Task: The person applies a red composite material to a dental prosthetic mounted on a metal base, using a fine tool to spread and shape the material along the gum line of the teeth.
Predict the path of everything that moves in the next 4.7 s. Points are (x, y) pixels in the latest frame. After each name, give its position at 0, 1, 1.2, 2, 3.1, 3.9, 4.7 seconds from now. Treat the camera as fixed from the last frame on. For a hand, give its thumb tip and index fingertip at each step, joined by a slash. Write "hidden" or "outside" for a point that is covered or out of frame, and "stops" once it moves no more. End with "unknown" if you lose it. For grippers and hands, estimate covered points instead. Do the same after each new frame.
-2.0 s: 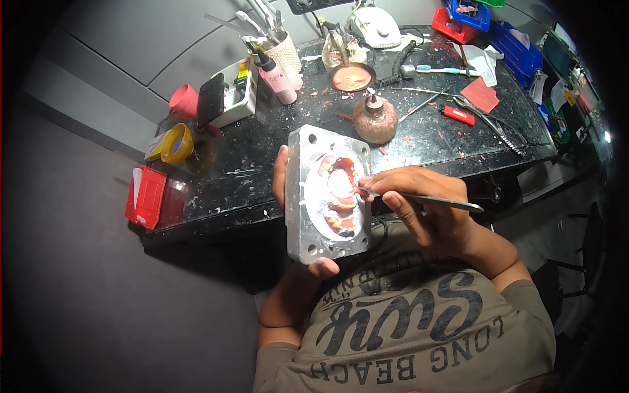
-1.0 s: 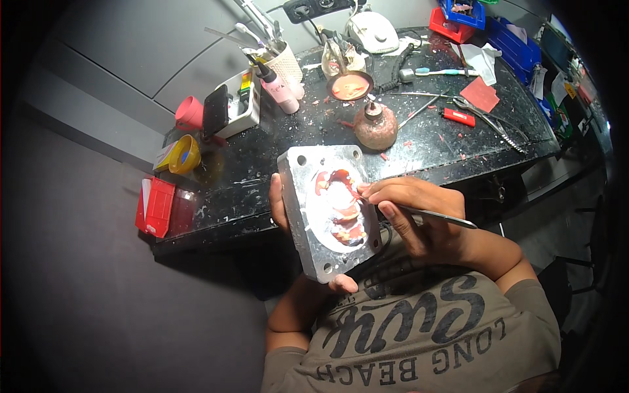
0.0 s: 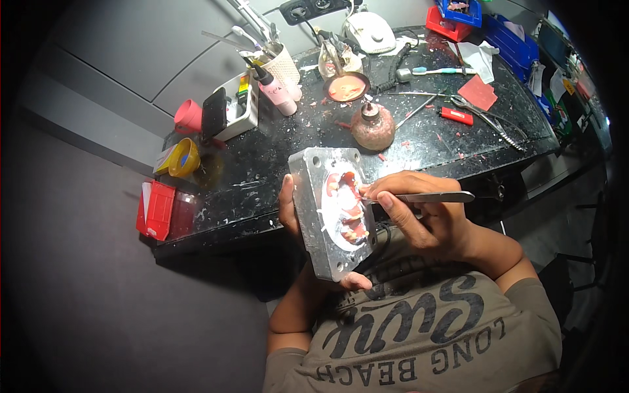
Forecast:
metal denture flask with wax teeth: (332, 211) (328, 201) (328, 203) (328, 200) (313, 187) (287, 158) (298, 153)
flat steel wax knife: (419, 197) (421, 198) (415, 200) (459, 142) (428, 163) stops
thin double-ended wax spatula: (416, 111) (416, 111) (416, 111) (416, 111) (416, 111) hidden (404, 71)
left hand: (373, 294)/(278, 175) (286, 269)/(284, 154) (298, 276)/(286, 155) (241, 231)/(308, 156) (225, 190)/(313, 145) (223, 165)/(293, 114) (231, 151)/(297, 109)
right hand: (382, 198)/(379, 188) (386, 198)/(379, 190) (383, 202)/(376, 193) (453, 145)/(428, 147) (453, 106)/(459, 104) (432, 59)/(431, 54) (403, 64)/(402, 61)

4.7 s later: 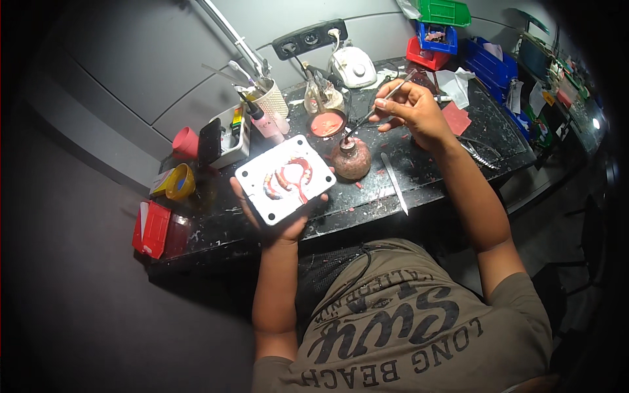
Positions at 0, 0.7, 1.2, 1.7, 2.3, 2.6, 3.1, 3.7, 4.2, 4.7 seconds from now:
thin double-ended wax spatula: (379, 105) (384, 110) (383, 108) (388, 102) (354, 152) (354, 155) (354, 152) (355, 152) (354, 149) (380, 109)
left hand: (226, 179)/(285, 142) (227, 180)/(294, 142) (227, 181)/(290, 144) (230, 198)/(271, 146) (246, 194)/(282, 149) (246, 194)/(282, 150) (245, 193)/(282, 148) (238, 192)/(282, 152) (236, 188)/(287, 148) (230, 175)/(306, 142)
right hand: (379, 99)/(379, 96) (377, 102)/(378, 108) (378, 102)/(377, 106) (383, 97)/(381, 97) (346, 156)/(345, 150) (341, 161)/(341, 157) (341, 159)/(341, 153) (343, 158)/(343, 152) (343, 153)/(342, 148) (383, 96)/(381, 99)

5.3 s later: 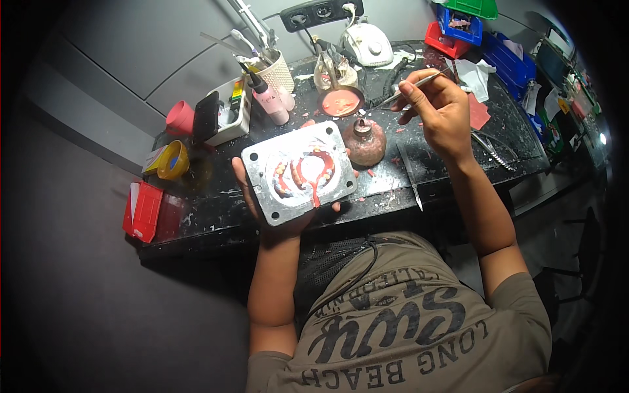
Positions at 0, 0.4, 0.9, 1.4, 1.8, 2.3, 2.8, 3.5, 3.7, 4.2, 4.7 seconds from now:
thin double-ended wax spatula: (405, 91) (409, 92) (406, 96) (411, 90) (374, 140) stops
left hand: (230, 154)/(315, 123) (224, 157)/(312, 123) (226, 156)/(313, 123) (226, 168)/(299, 124) (238, 170)/(299, 124) unknown
right hand: (403, 82)/(400, 83) (406, 80)/(403, 84) (402, 84)/(398, 89) (405, 80)/(401, 83) (365, 139)/(365, 136) (359, 152)/(361, 144) (357, 154)/(358, 144) (359, 152)/(361, 143) (359, 152)/(362, 143) (360, 149)/(362, 140) (359, 147)/(360, 138)

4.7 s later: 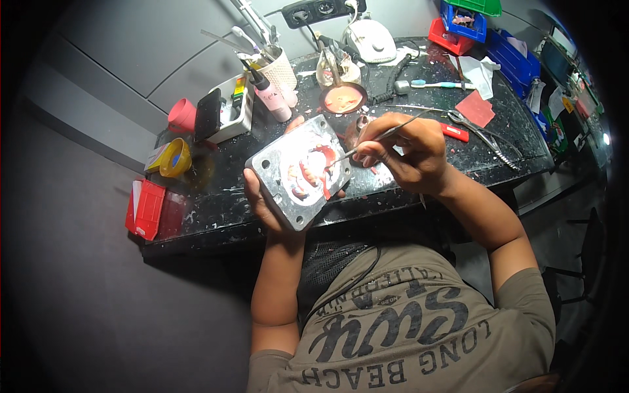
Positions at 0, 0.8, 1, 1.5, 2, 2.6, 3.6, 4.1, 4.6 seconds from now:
thin double-ended wax spatula: (377, 139) (379, 137) (378, 139) (414, 87) stops
left hand: (232, 167)/(299, 123) (231, 167)/(301, 121) (230, 166)/(299, 122) (229, 152)/(315, 118) (230, 150)/(318, 119) (231, 148)/(319, 116) (233, 149)/(315, 121) stops
right hand: (362, 145)/(363, 136) (363, 144)/(364, 136) (362, 143)/(363, 136) (415, 72)/(411, 77) (412, 74)/(408, 77) stops

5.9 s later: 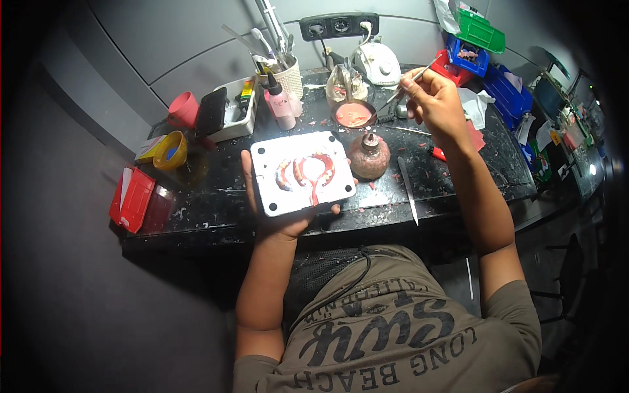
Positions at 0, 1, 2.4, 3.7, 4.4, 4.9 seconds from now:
thin double-ended wax spatula: (403, 89) (411, 106) (362, 166) (365, 158) (364, 162) (414, 125)
right hand: (401, 75)/(399, 81) (413, 94)/(407, 99) (365, 158)/(360, 159) (367, 149)/(362, 153) (367, 150)/(362, 154) (414, 118)/(408, 121)

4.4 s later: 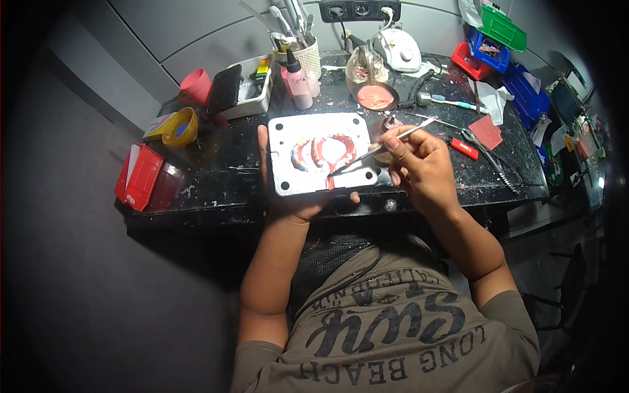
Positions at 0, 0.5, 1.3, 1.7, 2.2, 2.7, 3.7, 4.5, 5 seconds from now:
thin double-ended wax spatula: (383, 145) (435, 112) (444, 109) (414, 141) (398, 148) (396, 149) (444, 114) (446, 109) (435, 82)
right hand: (387, 133)/(381, 138) (436, 106)/(429, 108) (445, 103)/(441, 103) (416, 133)/(410, 131) (397, 145)/(390, 142) (395, 145)/(388, 142) (447, 108)/(440, 108) (453, 101)/(447, 99) (430, 73)/(428, 75)

